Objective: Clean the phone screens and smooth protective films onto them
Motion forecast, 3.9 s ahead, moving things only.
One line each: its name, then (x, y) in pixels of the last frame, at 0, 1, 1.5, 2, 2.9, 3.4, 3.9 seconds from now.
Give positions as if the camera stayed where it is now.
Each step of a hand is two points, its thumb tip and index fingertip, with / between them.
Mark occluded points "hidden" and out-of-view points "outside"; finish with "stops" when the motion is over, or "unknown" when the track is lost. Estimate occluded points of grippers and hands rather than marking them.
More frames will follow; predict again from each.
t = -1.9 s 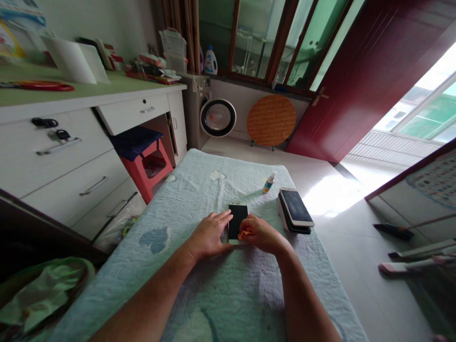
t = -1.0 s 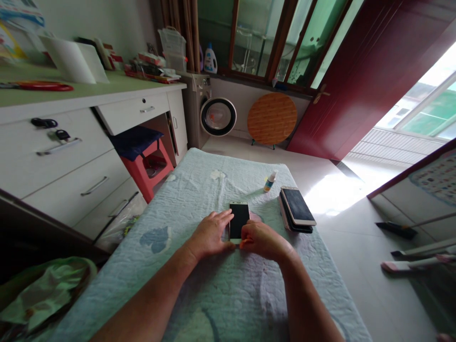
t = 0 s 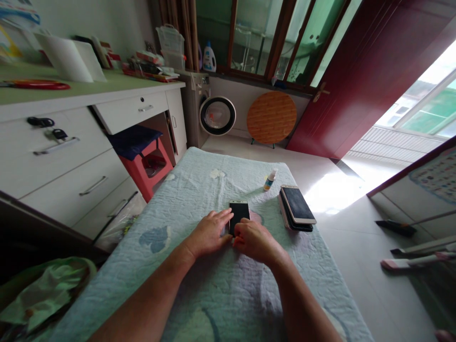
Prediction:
small orange cleaning cloth: (236, 238) (234, 240) (244, 240) (234, 240) (252, 230) (242, 221) (242, 219)
left hand: (229, 235)/(236, 216) (229, 235)/(235, 216) (230, 236)/(236, 216) (230, 234)/(234, 215) (232, 237)/(235, 216) (237, 243)/(235, 216) (238, 243)/(236, 216)
right hand: (238, 239)/(239, 241) (234, 240)/(237, 240) (246, 238)/(245, 240) (234, 240)/(236, 240) (255, 229)/(253, 231) (244, 221)/(241, 222) (244, 221)/(240, 217)

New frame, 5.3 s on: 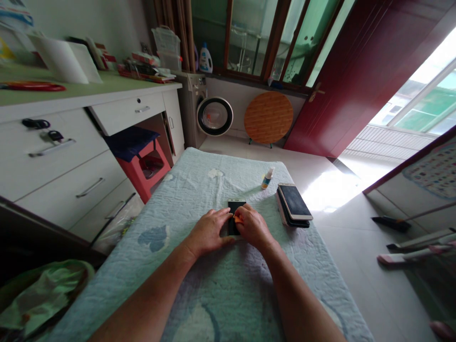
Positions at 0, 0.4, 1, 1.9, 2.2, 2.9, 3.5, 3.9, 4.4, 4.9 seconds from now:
small orange cleaning cloth: (237, 219) (238, 220) (238, 220) (239, 220) (247, 214) (234, 211) (234, 202) (228, 207) stops
right hand: (239, 222)/(236, 221) (239, 220)/(237, 222) (239, 221)/(237, 222) (240, 220)/(236, 222) (247, 214)/(244, 215) (234, 213)/(229, 214) (236, 202)/(233, 205) (232, 207)/(225, 208) (227, 208)/(223, 208) (227, 208)/(223, 209)

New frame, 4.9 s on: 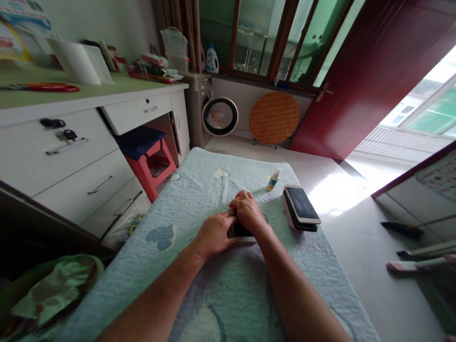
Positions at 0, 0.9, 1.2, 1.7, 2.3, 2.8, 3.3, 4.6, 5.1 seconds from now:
small orange cleaning cloth: (233, 208) (233, 203) (233, 203) (233, 207) (236, 210) (233, 223) (233, 225) hidden hidden
left hand: (245, 243)/(243, 224) (244, 241)/(239, 229) (244, 242)/(240, 228) (246, 243)/(240, 228) (241, 240)/(235, 200) (238, 241)/(240, 203) stops
right hand: (233, 208)/(229, 209) (235, 204)/(230, 202) (234, 204)/(230, 202) (234, 208)/(231, 208) (237, 215)/(234, 218) (235, 223)/(230, 222) (236, 223)/(231, 225) (235, 217)/(233, 220) (235, 217)/(233, 219)

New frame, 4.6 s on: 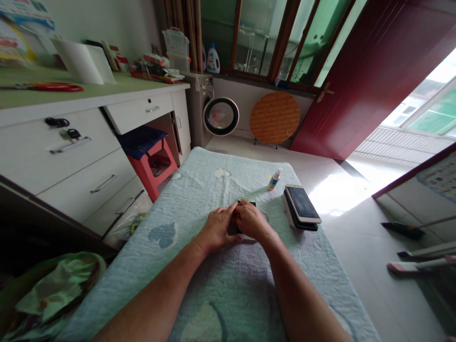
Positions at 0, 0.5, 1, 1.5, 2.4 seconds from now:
right hand: (236, 216)/(234, 219) (236, 216)/(234, 218) (236, 216)/(234, 218) (235, 225)/(231, 227) (236, 229)/(232, 231)

